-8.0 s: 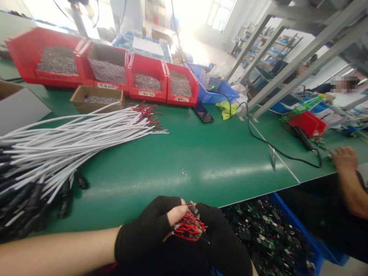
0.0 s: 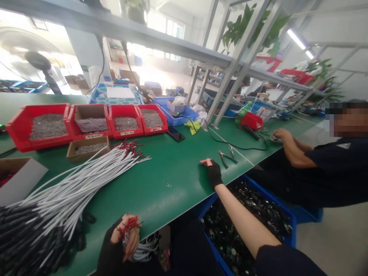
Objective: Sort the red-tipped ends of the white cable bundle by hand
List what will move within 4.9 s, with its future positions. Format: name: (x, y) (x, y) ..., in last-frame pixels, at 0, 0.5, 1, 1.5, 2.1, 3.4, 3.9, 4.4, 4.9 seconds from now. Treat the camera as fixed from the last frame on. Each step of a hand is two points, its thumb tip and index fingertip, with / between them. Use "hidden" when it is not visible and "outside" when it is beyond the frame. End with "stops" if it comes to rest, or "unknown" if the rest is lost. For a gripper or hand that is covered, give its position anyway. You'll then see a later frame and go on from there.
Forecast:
left hand: (128, 218)/(136, 234) (132, 218)/(137, 225) (133, 218)/(139, 225) stops
right hand: (208, 158)/(202, 162) (169, 168)/(161, 176) (214, 172)/(206, 174) (176, 175)/(167, 179) (160, 177)/(156, 191) (182, 172)/(175, 184) (167, 186)/(158, 201) (160, 197)/(148, 216) (184, 181)/(179, 198)

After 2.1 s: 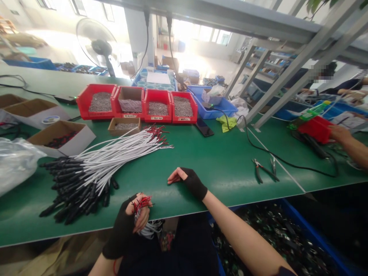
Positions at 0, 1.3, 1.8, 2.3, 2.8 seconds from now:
right hand: (177, 168)/(170, 180) (201, 169)/(190, 178) (181, 179)/(170, 189) (173, 188)/(158, 200) (201, 181)/(191, 196)

